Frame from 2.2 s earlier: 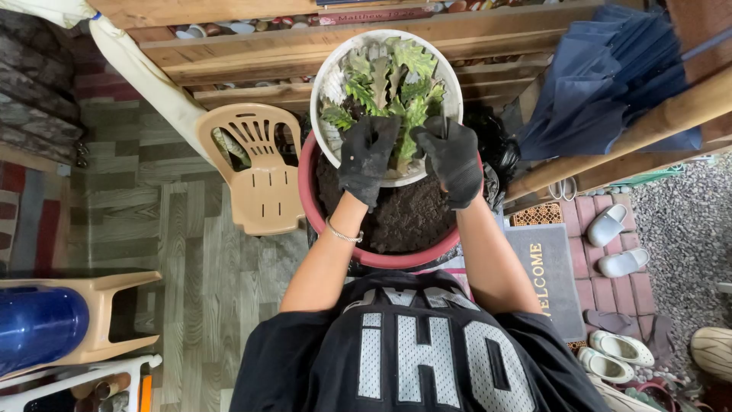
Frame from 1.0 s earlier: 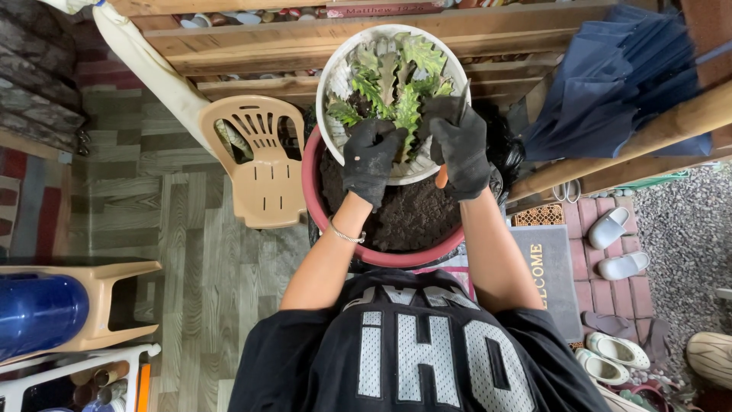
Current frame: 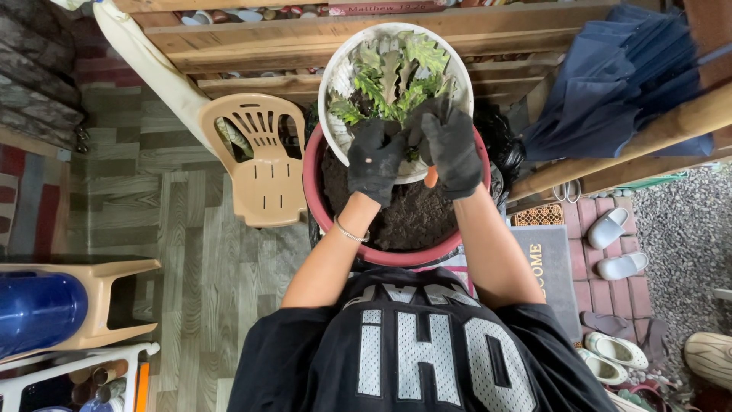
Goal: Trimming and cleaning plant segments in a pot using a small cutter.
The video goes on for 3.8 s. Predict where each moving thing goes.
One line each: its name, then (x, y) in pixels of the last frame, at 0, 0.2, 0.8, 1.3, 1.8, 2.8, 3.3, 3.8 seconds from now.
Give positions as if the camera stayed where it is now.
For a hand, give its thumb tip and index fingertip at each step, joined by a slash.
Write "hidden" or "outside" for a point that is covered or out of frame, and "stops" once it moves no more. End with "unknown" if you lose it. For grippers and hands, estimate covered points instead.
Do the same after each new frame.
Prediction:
orange-handled cutter knife: (441, 135) (459, 136) (440, 145) (449, 136) (459, 133) (424, 171) (424, 183) (416, 183)
jagged green cactus segment: (403, 109) (398, 110) (399, 102) (416, 102) (387, 104) (380, 118) (381, 124) (372, 123)
left hand: (404, 135)/(397, 132) (400, 132)/(397, 127) (397, 121)/(393, 119) (402, 124)/(398, 122) (391, 136)/(394, 123) (389, 129)/(392, 124) (396, 139)/(393, 130) (386, 139)/(386, 131)
right hand: (423, 115)/(419, 122) (439, 114)/(427, 115) (420, 132)/(419, 123) (431, 118)/(425, 114) (441, 103)/(433, 85) (421, 145)/(410, 111) (429, 145)/(430, 156) (416, 137)/(416, 145)

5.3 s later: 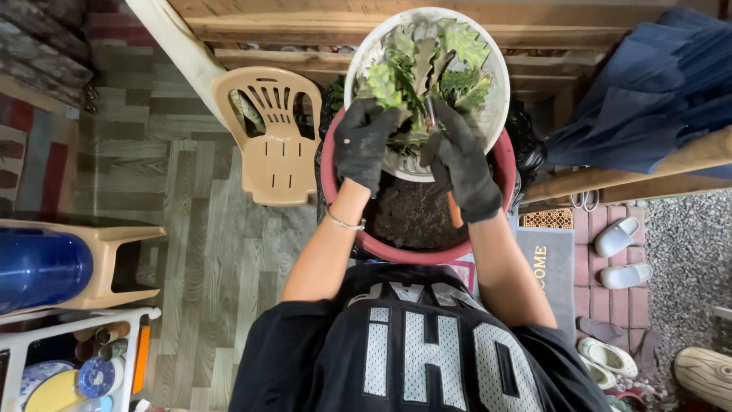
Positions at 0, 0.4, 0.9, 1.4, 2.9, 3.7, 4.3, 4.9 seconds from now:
orange-handled cutter knife: (443, 161) (446, 165) (458, 151) (465, 156) (472, 150) (474, 140) (459, 143) (459, 148)
jagged green cactus segment: (387, 89) (407, 83) (408, 74) (413, 76) (429, 80) (437, 92) (405, 83) (410, 73)
left hand: (394, 113)/(384, 105) (411, 112)/(401, 97) (417, 105)/(407, 93) (418, 105)/(413, 96) (427, 108)/(421, 103) (418, 103)/(411, 102) (404, 109)/(402, 102) (404, 106)/(407, 101)
right hand: (438, 140)/(430, 106) (436, 152)/(435, 116) (447, 134)/(457, 100) (442, 143)/(442, 103) (455, 140)/(457, 104) (463, 116)/(456, 114) (447, 123)/(444, 85) (434, 134)/(428, 92)

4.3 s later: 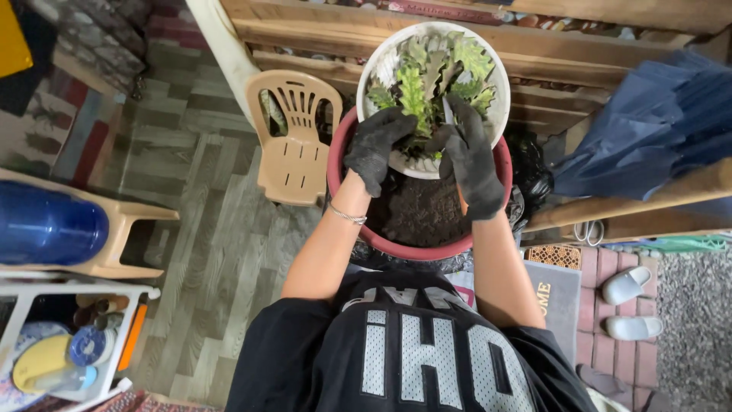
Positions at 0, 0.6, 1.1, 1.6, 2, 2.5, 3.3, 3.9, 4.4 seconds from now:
orange-handled cutter knife: (456, 156) (456, 162) (444, 171) (445, 175) (445, 172) (443, 172) (447, 166) (447, 168) (464, 162)
jagged green cactus segment: (414, 96) (419, 87) (420, 93) (422, 93) (419, 92) (419, 90) (414, 86) (428, 98) (430, 97)
right hand: (446, 136)/(448, 101) (436, 146)/(432, 106) (448, 147)/(433, 117) (446, 152)/(433, 120) (451, 149)/(436, 119) (433, 149)/(435, 118) (433, 146)/(431, 110) (446, 150)/(441, 106) (447, 146)/(447, 102)

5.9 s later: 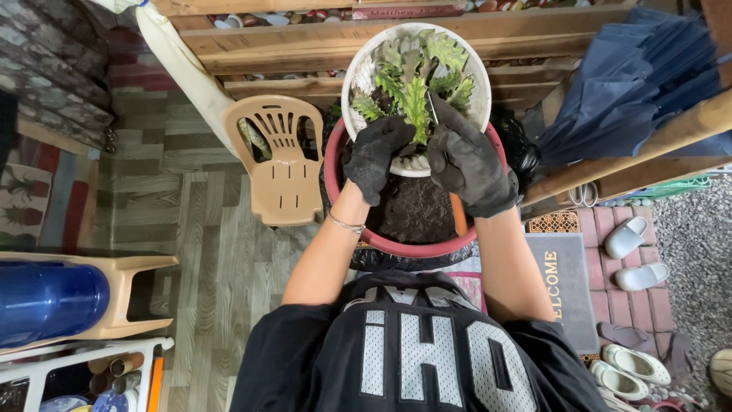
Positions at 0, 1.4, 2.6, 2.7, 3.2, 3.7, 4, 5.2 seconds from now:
orange-handled cutter knife: (446, 164) (449, 155) (457, 146) (454, 155) (460, 142) (442, 176) (446, 174) (454, 156)
jagged green cactus segment: (415, 106) (421, 109) (422, 110) (422, 112) (422, 114) (417, 102) (423, 102) (418, 123)
right hand: (446, 139)/(430, 102) (446, 128)/(447, 102) (440, 121)/(445, 93) (452, 131)/(441, 92) (454, 125)/(445, 85) (438, 143)/(427, 114) (447, 139)/(433, 112) (431, 136)/(433, 99)

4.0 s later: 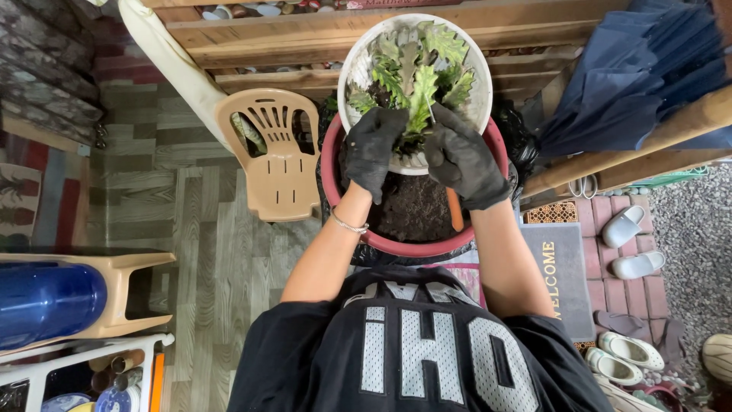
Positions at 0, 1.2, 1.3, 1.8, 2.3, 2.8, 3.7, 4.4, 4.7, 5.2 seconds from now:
orange-handled cutter knife: (445, 169) (453, 151) (454, 150) (449, 159) (456, 146) (454, 152) (446, 155) (458, 148) (464, 137) (445, 153)
jagged green cactus segment: (421, 97) (416, 118) (416, 118) (416, 118) (417, 114) (416, 115) (408, 107) (413, 110) (422, 109) (412, 114)
left hand: (398, 115)/(403, 114) (410, 130)/(409, 121) (411, 129)/(409, 120) (406, 125)/(407, 118) (408, 122)/(408, 119) (410, 123)/(405, 118) stops
right hand: (445, 134)/(431, 107) (429, 131)/(431, 94) (435, 135)/(428, 95) (451, 133)/(430, 102) (446, 125)/(447, 88) (443, 141)/(439, 101) (427, 141)/(422, 101) (438, 132)/(435, 92) (462, 118)/(457, 77) (425, 135)/(426, 95)

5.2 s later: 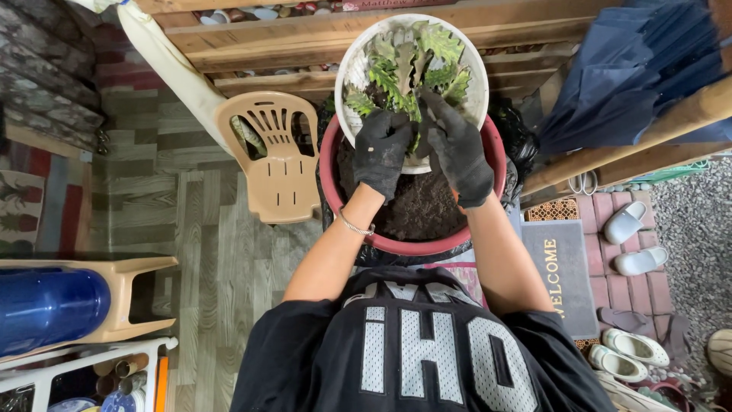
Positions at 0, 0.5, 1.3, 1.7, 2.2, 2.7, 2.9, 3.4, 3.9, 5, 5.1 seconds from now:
orange-handled cutter knife: (444, 151) (450, 149) (431, 171) (433, 161) (442, 162) (430, 178) (433, 174) (449, 153) (450, 148) (452, 97) (454, 103)
jagged green cactus segment: (411, 113) (413, 119) (404, 103) (403, 102) (402, 104) (398, 98) (404, 109) (410, 115) (414, 116) (386, 26) (396, 29)
left hand: (408, 128)/(406, 121) (405, 128)/(402, 121) (398, 114)/(390, 102) (393, 113)/(390, 106) (392, 111)/(388, 108) (405, 115)/(405, 127) (399, 120)/(401, 114) (400, 127)/(400, 109) (406, 131)/(404, 123) (384, 27)/(378, 27) (391, 25)/(382, 27)
right hand: (424, 133)/(424, 94) (432, 122)/(422, 95) (426, 150)/(420, 120) (423, 147)/(424, 116) (430, 147)/(430, 108) (434, 147)/(414, 124) (431, 145)/(418, 118) (436, 132)/(427, 91) (441, 141)/(431, 99) (433, 96)/(441, 96) (436, 93)/(443, 93)

